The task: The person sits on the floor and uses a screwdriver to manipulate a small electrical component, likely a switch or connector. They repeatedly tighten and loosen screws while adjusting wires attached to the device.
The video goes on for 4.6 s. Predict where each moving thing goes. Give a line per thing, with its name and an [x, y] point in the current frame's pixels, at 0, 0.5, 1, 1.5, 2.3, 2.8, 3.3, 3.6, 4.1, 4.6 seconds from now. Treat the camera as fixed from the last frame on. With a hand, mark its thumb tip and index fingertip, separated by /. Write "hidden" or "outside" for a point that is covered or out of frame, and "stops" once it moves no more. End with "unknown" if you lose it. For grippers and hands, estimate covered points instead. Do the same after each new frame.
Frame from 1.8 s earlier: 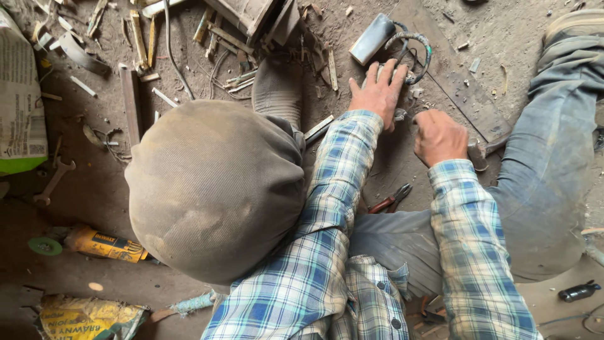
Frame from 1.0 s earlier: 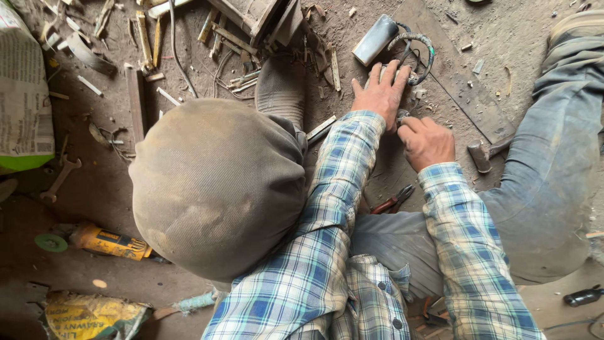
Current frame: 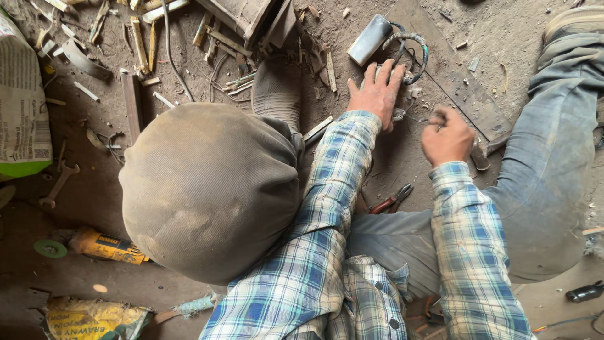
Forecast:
black L-shaped hex key: [417, 120] [415, 120] [414, 121] [416, 121] [425, 125] [417, 121] [397, 119] [399, 117] [401, 118] [403, 120]
short grey cable with metal gland: [398, 115] [398, 115] [398, 115] [398, 115] [398, 115] [398, 115] [376, 162] [369, 160] [378, 162] [368, 151]
left hand: [386, 128]/[400, 64] [386, 127]/[401, 64] [386, 129]/[401, 63] [385, 128]/[401, 63] [386, 126]/[400, 63] [384, 129]/[401, 64] [373, 136]/[397, 68] [380, 107]/[392, 87] [394, 108]/[392, 100] [380, 101]/[388, 93]
right hand: [434, 124]/[435, 110] [413, 131]/[404, 129] [411, 129]/[419, 123] [433, 119]/[429, 133] [429, 124]/[428, 106] [438, 122]/[429, 108] [411, 126]/[402, 120] [409, 109]/[412, 112] [406, 119]/[400, 114] [415, 122]/[413, 128]

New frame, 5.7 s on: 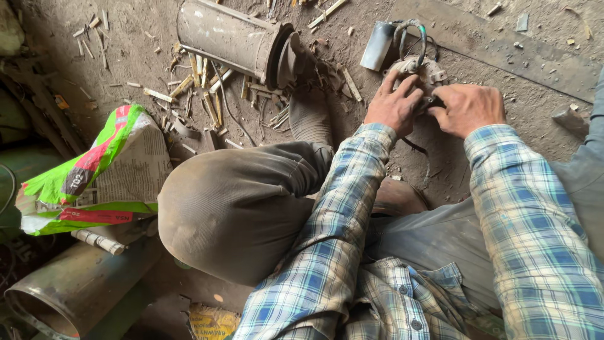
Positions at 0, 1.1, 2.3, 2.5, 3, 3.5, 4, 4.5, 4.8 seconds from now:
right hand: [432, 110]/[439, 102] [431, 106]/[431, 101] [431, 104]/[435, 102] [436, 100]/[436, 101] [434, 97]/[433, 100] [426, 105]/[434, 101] [426, 105]/[434, 104] [427, 108]/[434, 106] [435, 102]/[424, 101]

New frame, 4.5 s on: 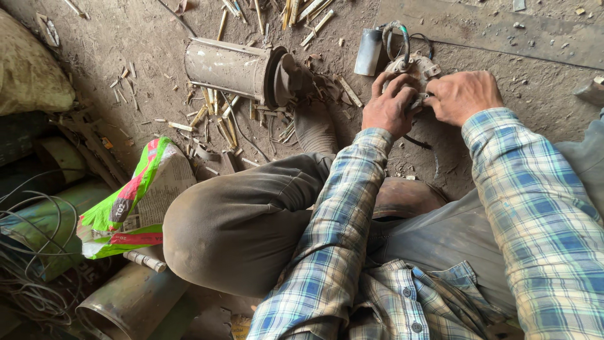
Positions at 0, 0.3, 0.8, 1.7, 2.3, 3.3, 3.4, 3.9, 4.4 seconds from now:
round metal motor end cap with wires: [413, 75] [412, 75] [412, 74] [402, 75] [401, 74] [391, 84] stops
black L-shaped hex key: [426, 96] hidden hidden hidden hidden [470, 105] stops
short grey cable with metal gland: [416, 142] [416, 142] [416, 142] [409, 157] [398, 156] [395, 156] [394, 161] [400, 169] [405, 152]
left hand: [418, 109]/[415, 92] [417, 110]/[415, 91] [416, 109]/[415, 90] [404, 105]/[403, 97] [408, 105]/[398, 95] [406, 103]/[402, 114] [399, 102]/[401, 116] [397, 103]/[399, 121] [374, 93]/[356, 85]
right hand: [432, 102]/[439, 100] [439, 95]/[427, 96] [428, 82]/[426, 95] [433, 79]/[410, 68] [427, 78]/[403, 69] [423, 86]/[402, 65] [422, 84]/[403, 64] [417, 98]/[402, 72] [409, 106]/[402, 103]

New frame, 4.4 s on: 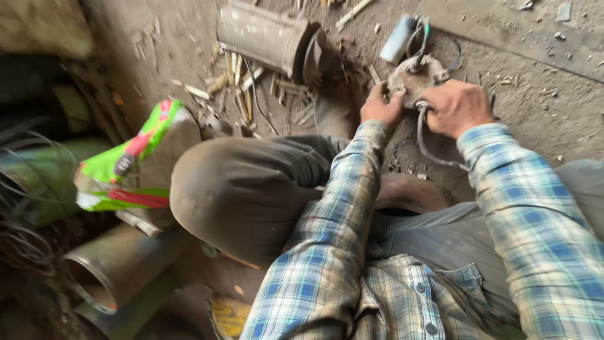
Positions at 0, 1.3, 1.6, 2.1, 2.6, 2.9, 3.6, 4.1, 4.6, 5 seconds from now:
round metal motor end cap with wires: [416, 80] [435, 75] [436, 74] [422, 77] [428, 75] [431, 74] stops
short grey cable with metal gland: [424, 148] [436, 155] [430, 158] [437, 162] [450, 150] [454, 144] [459, 137] [461, 137] [456, 142] [454, 144]
left hand: [402, 85]/[383, 75] [427, 101]/[405, 72] [430, 99]/[405, 70] [421, 93]/[392, 65] [421, 95]/[397, 65] [428, 97]/[402, 68] [424, 96]/[399, 66] [428, 98]/[401, 68] stops
right hand: [434, 103]/[428, 100] [431, 109]/[436, 105] [430, 105]/[438, 106] [439, 104]/[443, 105] [443, 111]/[449, 106] [447, 105]/[450, 101] [459, 107]/[457, 92] [448, 106]/[454, 97] [447, 109]/[460, 102] [449, 111]/[463, 105]

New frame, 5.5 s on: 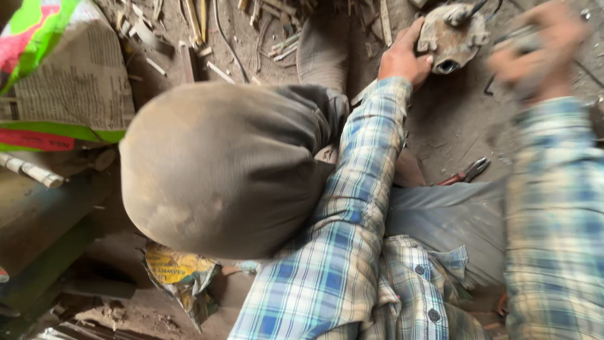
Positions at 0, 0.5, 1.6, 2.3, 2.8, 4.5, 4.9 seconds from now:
round metal motor end cap with wires: [452, 38] [447, 36] [481, 67] [481, 67] [481, 67] [480, 48] [465, 61]
short grey cable with metal gland: [528, 57] outside [571, 70] outside outside hidden hidden
left hand: [431, 57]/[422, 11] [419, 48]/[400, 44] [518, 4]/outside outside outside outside [492, 19]/[469, 24]
right hand: [501, 37]/[516, 31] outside/[587, 47] outside/[595, 37] outside outside unknown

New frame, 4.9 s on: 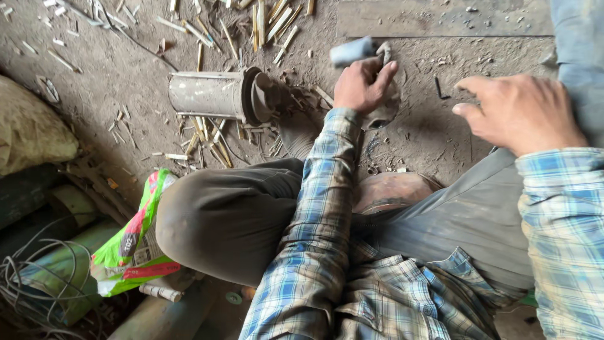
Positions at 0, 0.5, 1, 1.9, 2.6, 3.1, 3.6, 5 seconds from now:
round metal motor end cap with wires: [382, 102] [357, 88] [356, 89] [377, 104] [386, 99] [386, 98] [385, 96] [376, 100]
silver cylindrical capacitor: [352, 51] [356, 51] [359, 49] [367, 54] stops
black L-shaped hex key: [439, 89] [439, 89] [444, 82] [436, 71] [401, 88] [396, 84] [390, 83] [368, 89]
left hand: [390, 64]/[385, 72] [353, 63]/[345, 61] [355, 69]/[345, 68] [372, 80]/[359, 69] [400, 126]/[366, 79] [399, 127]/[364, 80] [395, 127]/[363, 80] [386, 124]/[354, 82]
right hand: [459, 111]/[463, 85] [454, 95]/[466, 75] [439, 92]/[461, 88] [434, 77]/[434, 67] [409, 88]/[411, 84] [403, 85]/[415, 86] [407, 81]/[414, 85] [385, 84]/[384, 78]

